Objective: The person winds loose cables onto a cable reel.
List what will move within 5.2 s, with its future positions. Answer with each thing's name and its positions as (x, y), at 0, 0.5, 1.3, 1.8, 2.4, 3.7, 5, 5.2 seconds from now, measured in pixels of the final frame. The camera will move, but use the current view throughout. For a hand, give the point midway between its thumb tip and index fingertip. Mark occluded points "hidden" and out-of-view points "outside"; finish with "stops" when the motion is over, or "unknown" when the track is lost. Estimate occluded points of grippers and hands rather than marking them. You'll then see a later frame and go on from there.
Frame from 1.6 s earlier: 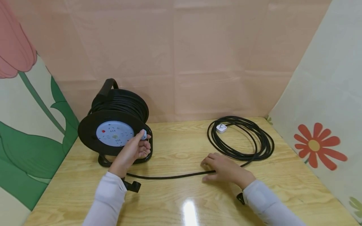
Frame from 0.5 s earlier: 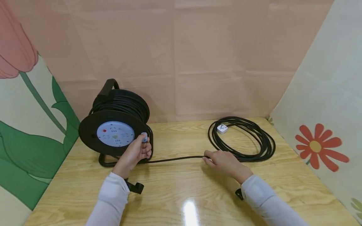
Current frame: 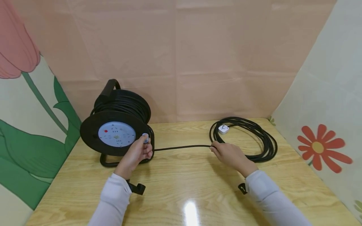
left hand: (158, 139) (157, 141) (157, 146) (157, 148) (153, 153) (142, 159) (119, 156) (115, 155)
right hand: (221, 149) (221, 142) (227, 137) (228, 139) (227, 143) (224, 140) (230, 141) (226, 140)

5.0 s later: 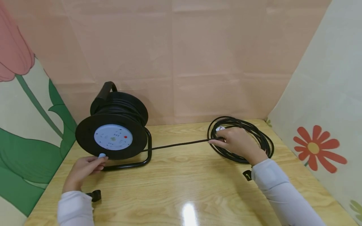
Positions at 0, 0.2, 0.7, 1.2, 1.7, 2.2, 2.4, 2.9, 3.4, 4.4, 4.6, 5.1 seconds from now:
loose black cable with white plug: (230, 144) (229, 143) (230, 143) (230, 142) (229, 144) (230, 146) (230, 145) (228, 146) (225, 147) (222, 147) stops
left hand: (116, 159) (111, 158) (108, 155) (98, 148) (91, 140) (91, 136) (91, 134) (96, 125) (110, 118) (136, 121) (138, 122) (148, 129)
right hand: (227, 143) (223, 142) (220, 140) (213, 137) (209, 141) (204, 143) (201, 140) (193, 138) (190, 139) (175, 142) (174, 142) (168, 144)

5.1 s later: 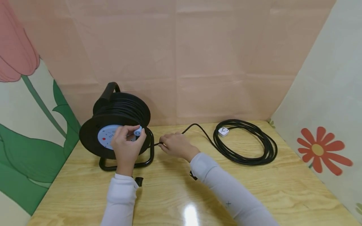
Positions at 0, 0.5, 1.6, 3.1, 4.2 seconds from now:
loose black cable with white plug: (224, 148) (224, 148) (224, 148) (231, 147) hidden
left hand: (151, 129) (154, 133) (156, 146) (156, 147) unknown
right hand: (170, 145) (166, 146) (165, 152) (218, 153) unknown

